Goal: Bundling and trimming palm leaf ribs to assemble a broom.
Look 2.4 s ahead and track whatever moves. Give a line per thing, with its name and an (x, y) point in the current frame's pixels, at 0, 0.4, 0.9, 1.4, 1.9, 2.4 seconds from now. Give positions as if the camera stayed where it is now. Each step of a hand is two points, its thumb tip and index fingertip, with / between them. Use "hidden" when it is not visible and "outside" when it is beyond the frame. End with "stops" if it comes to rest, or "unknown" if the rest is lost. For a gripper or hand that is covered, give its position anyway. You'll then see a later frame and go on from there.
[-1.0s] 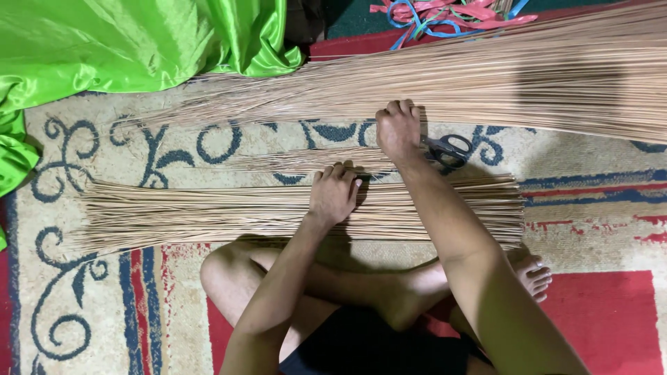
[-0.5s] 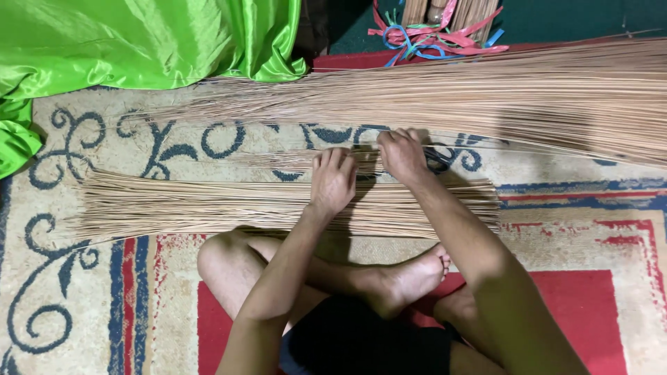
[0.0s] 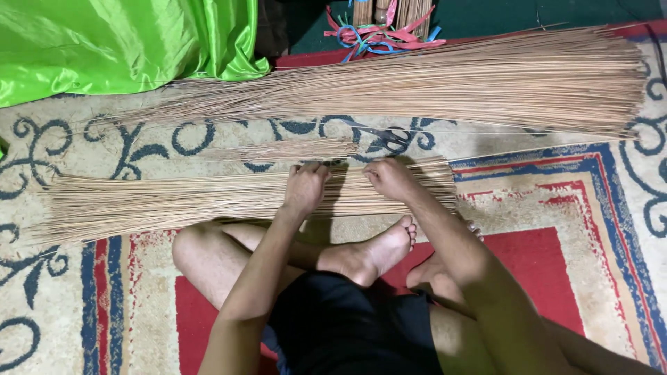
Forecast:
single long palm leaf rib: (370, 168) (359, 170) (351, 172) (345, 170) (303, 173) (305, 175)
left hand: (330, 177)/(325, 177) (316, 181)/(312, 178) (314, 178)/(316, 176) (347, 182)/(346, 181) (291, 177)/(288, 172) (347, 184)/(357, 175)
right hand: (367, 176)/(362, 173) (384, 174)/(383, 172) (387, 176)/(387, 174) (361, 182)/(361, 180) (407, 173)/(406, 170) (368, 181)/(369, 178)

